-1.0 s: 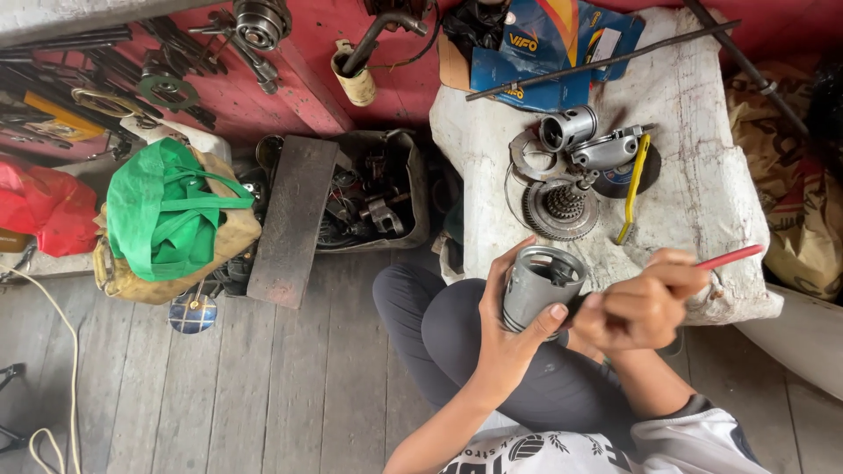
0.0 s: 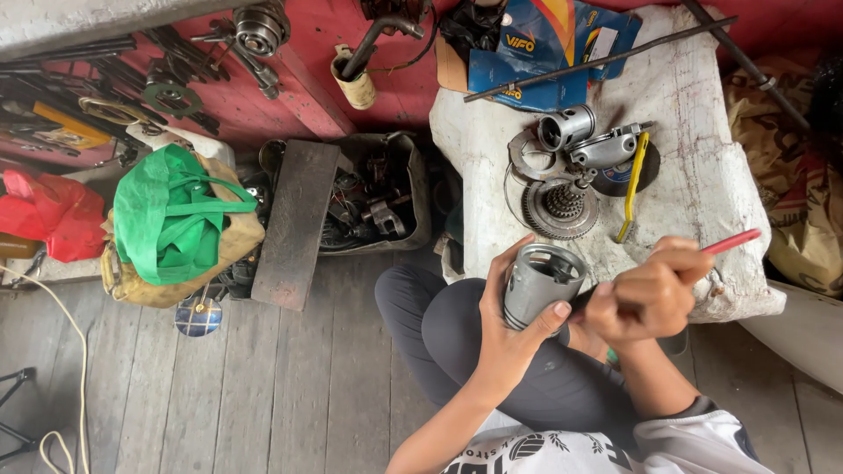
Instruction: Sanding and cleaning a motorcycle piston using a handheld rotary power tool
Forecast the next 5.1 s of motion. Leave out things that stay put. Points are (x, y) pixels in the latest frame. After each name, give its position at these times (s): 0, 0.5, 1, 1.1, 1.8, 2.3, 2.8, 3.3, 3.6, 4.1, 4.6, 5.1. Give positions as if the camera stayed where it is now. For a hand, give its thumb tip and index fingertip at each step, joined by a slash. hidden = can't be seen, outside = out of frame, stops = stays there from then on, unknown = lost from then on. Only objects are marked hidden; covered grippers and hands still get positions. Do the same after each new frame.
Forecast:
red-handled hand file: (711, 249) (715, 249) (679, 259) (681, 267) (670, 257) (720, 243) (715, 250) (673, 277) (685, 273) (694, 277) (736, 253) (704, 267)
right hand: (605, 280)/(618, 301) (605, 282)/(621, 302) (582, 297)/(597, 312) (578, 300)/(594, 314) (581, 296)/(597, 309) (609, 275)/(623, 296) (605, 283)/(623, 302) (574, 307)/(589, 319) (581, 301)/(596, 315) (583, 303)/(598, 319) (618, 281)/(628, 300) (594, 295)/(607, 311)

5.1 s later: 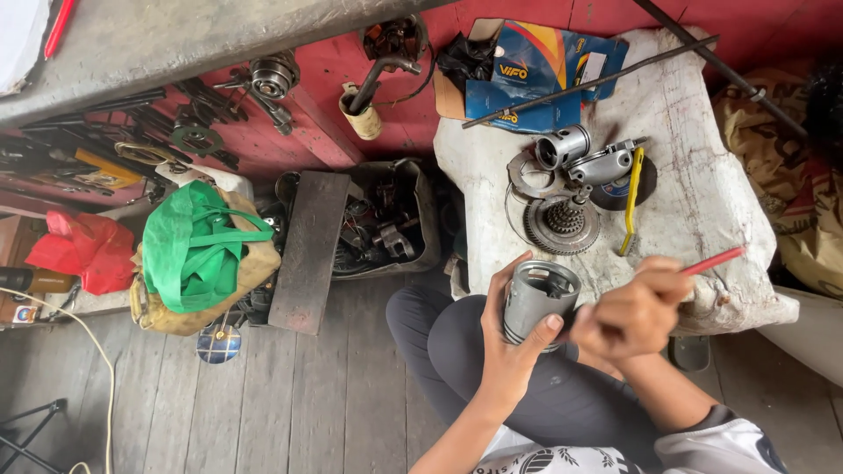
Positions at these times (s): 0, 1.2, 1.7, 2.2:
red-handled hand file: (695, 269) (688, 267) (670, 284) (704, 241)
right hand: (592, 300)/(606, 316) (593, 304)/(606, 316) (574, 314)/(589, 325) (599, 288)/(617, 301)

